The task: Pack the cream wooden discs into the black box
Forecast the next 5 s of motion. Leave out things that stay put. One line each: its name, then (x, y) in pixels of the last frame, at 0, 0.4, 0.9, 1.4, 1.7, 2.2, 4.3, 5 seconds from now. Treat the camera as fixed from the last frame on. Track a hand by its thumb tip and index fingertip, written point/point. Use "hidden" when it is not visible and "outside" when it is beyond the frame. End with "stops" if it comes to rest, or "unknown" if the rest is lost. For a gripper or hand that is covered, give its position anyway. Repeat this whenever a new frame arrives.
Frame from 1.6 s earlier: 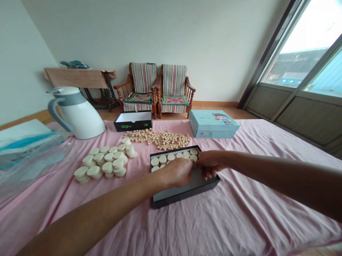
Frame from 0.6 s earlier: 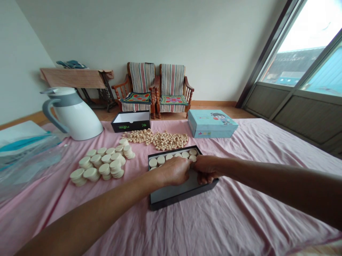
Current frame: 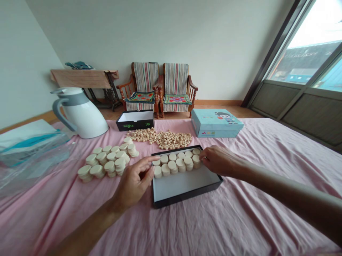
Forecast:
left hand: (156, 169)/(159, 159) (140, 169)/(143, 164) (141, 168)/(143, 165) (153, 190)/(158, 176) (158, 216)/(162, 183) (160, 209)/(162, 184) (143, 183)/(147, 177) (120, 173)/(128, 179)
right hand: (207, 161)/(204, 164) (197, 166)/(194, 155) (198, 164)/(194, 157) (207, 174)/(207, 178) (205, 178)/(207, 184) (187, 166)/(185, 163) (202, 158)/(199, 156) (196, 166)/(191, 161)

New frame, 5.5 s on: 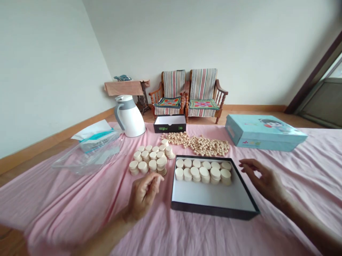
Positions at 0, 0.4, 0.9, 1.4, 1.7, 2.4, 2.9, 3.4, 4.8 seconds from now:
stack of cream wooden discs: (143, 168) (143, 168) (143, 168) (143, 168) (143, 168) (144, 169) (145, 168) (176, 171) (188, 190)
left hand: (159, 179)/(163, 183) (146, 174)/(149, 176) (142, 171)/(145, 172) (133, 169)/(136, 160) (138, 172)/(143, 161) (144, 173)/(147, 172) (144, 171)/(147, 171) (174, 176)/(181, 173) (167, 171)/(173, 173)
right hand: (243, 167)/(240, 163) (192, 151)/(189, 150) (178, 151)/(178, 151) (221, 155)/(219, 149) (233, 155)/(232, 152) (238, 159)/(236, 155) (237, 160)/(235, 156) (236, 159)/(234, 156) (221, 190)/(209, 195)

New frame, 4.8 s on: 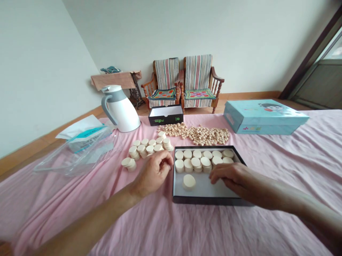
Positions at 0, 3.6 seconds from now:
stack of cream wooden discs: (129, 164) (196, 174)
left hand: (166, 165)/(173, 167) (192, 180)/(194, 179)

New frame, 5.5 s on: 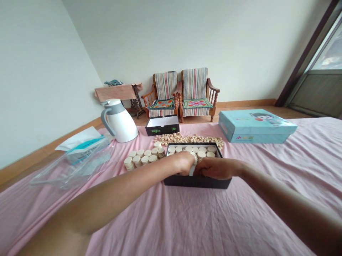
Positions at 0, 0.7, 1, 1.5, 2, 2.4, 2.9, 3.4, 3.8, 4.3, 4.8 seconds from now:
stack of cream wooden discs: (193, 161) (184, 168) (181, 168) stops
stack of cream wooden discs: (144, 171) (144, 171) (144, 171) (144, 171) (144, 171) (144, 171) (144, 171) (144, 171) (146, 173) (144, 176) (142, 178)
left hand: (184, 174)/(189, 174) (180, 160)/(180, 158) (174, 179)/(170, 176) (175, 184)/(167, 187) (173, 185)/(167, 186) (173, 185)/(167, 186) (173, 186)/(170, 184) (143, 174)/(140, 172) (148, 180)/(145, 177) (147, 181)/(143, 182) (142, 186)/(150, 174)
right hand: (205, 175)/(198, 185) (201, 175)/(190, 185) (197, 174)/(186, 181) (195, 166)/(187, 173) (193, 173)/(184, 181) (195, 174)/(183, 182) (194, 166)/(186, 172) (210, 155)/(204, 155) (210, 158)/(202, 157) (207, 161)/(200, 161) (206, 160)/(199, 163)

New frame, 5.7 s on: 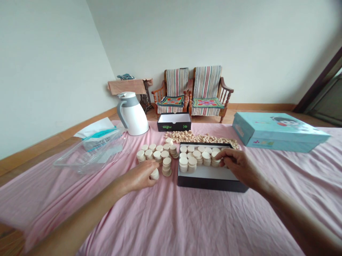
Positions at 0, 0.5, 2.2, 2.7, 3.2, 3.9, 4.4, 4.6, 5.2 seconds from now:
stack of cream wooden discs: (154, 174) (191, 157) hidden (206, 169) (201, 165) stops
left hand: (154, 178)/(155, 177) (190, 164)/(194, 159) (177, 164)/(178, 160) (180, 170)/(180, 164) stops
right hand: (225, 160)/(216, 160) (236, 153)/(226, 151) unknown

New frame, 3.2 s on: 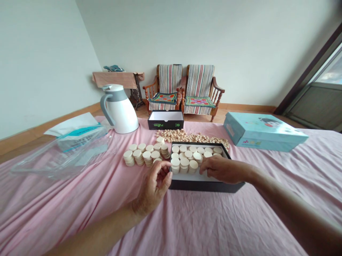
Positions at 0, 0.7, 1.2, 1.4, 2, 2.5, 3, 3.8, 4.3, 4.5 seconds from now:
left hand: (171, 174)/(172, 167) (171, 174)/(172, 167) (171, 174)/(172, 167) (171, 174)/(172, 167) (171, 174)/(171, 166) (171, 174)/(172, 167) (156, 164)/(158, 156) (154, 174)/(164, 163) (155, 176)/(164, 162) (155, 173)/(163, 167)
right hand: (209, 170)/(201, 177) (204, 156)/(188, 156) (208, 156)/(200, 163) (206, 153)/(200, 159) (207, 153)/(195, 156) (187, 166)/(182, 161) (193, 154)/(185, 154) (221, 155)/(216, 148) (219, 156)/(214, 149) (219, 156)/(214, 150)

